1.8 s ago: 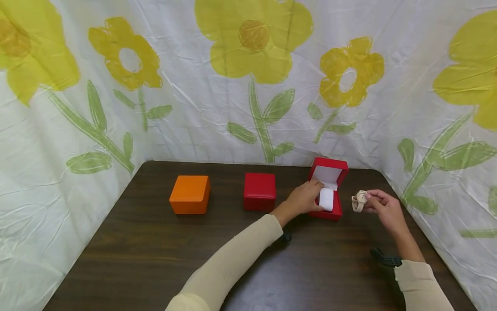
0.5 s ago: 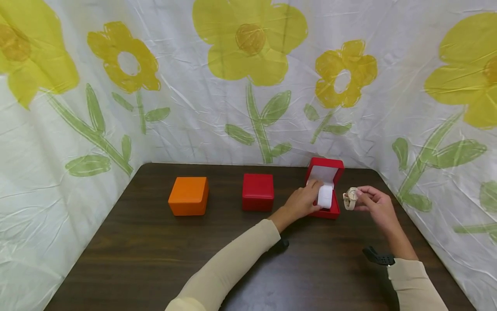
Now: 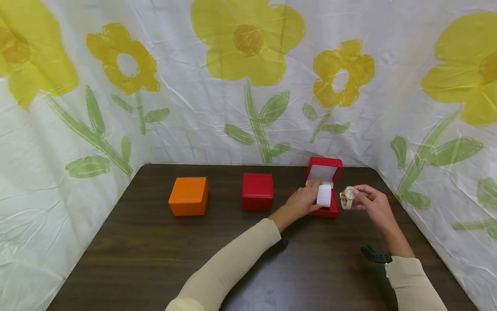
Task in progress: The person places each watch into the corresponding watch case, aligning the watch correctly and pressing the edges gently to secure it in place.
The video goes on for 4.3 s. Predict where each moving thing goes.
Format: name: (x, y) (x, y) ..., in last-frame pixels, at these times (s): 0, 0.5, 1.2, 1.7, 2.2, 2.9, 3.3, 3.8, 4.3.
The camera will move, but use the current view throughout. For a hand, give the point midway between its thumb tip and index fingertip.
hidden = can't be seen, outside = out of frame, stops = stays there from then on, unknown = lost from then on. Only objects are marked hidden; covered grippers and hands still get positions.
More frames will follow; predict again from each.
cream-strapped wristwatch: (348, 197) (347, 197) (348, 198) (343, 194) (326, 185) (297, 178) (284, 177) (280, 179) (277, 181)
white watch cushion: (324, 195) (325, 195) (326, 196) (320, 191) (304, 187) (279, 190) (272, 189) (269, 187) (268, 182)
left hand: (319, 196) (320, 196) (321, 196) (316, 191) (299, 186) (274, 189) (266, 187) (265, 186) (262, 181)
right hand: (349, 192) (349, 191) (349, 192) (345, 189) (330, 179) (300, 171) (285, 171) (280, 174) (276, 176)

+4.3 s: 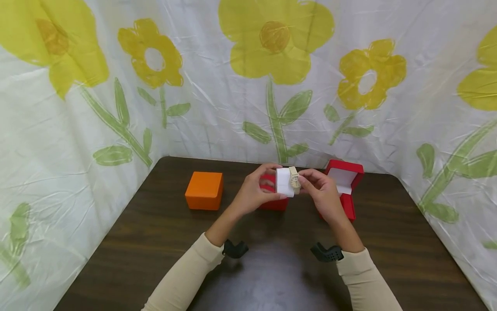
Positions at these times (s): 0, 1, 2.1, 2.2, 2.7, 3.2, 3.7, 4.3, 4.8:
right hand: (295, 177) (292, 177) (289, 182) (289, 183) (291, 184) (289, 184) stops

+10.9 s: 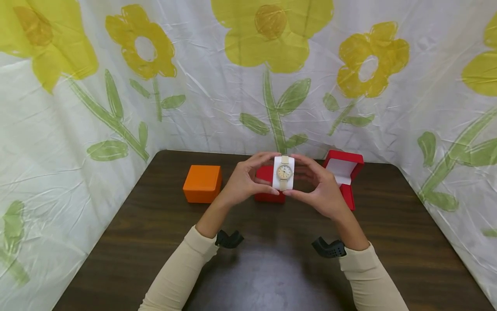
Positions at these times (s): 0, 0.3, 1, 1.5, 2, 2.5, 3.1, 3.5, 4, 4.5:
cream-strapped wristwatch: (284, 173) (283, 173) (284, 173) (284, 173) (283, 172) (284, 171) (285, 171) (297, 174) (313, 180) (325, 183)
white watch cushion: (283, 174) (282, 173) (283, 174) (283, 174) (283, 174) (284, 172) (284, 172) (295, 177) (311, 183) (324, 186)
left hand: (276, 173) (276, 173) (276, 173) (276, 173) (276, 173) (276, 171) (276, 171) (287, 176) (304, 182) (317, 184)
right hand: (286, 175) (286, 175) (287, 175) (286, 175) (287, 175) (287, 174) (288, 174) (298, 179) (315, 184) (327, 186)

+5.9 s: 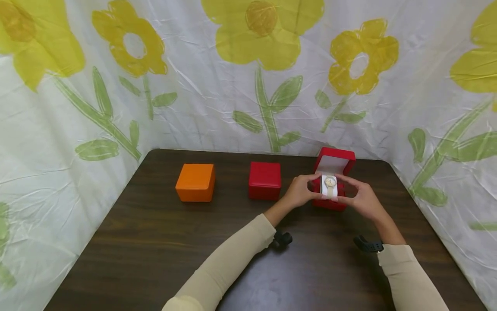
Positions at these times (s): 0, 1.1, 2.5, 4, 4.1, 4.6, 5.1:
right hand: (332, 185) (334, 188) (334, 189) (333, 189) (334, 188) (358, 158) (349, 149)

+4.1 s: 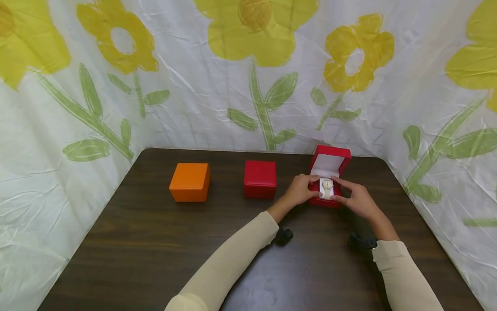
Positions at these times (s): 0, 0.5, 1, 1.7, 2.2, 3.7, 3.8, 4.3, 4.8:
right hand: (330, 187) (353, 156) (344, 147) (337, 152) (339, 158) (337, 169) (337, 170) (337, 175) (336, 179)

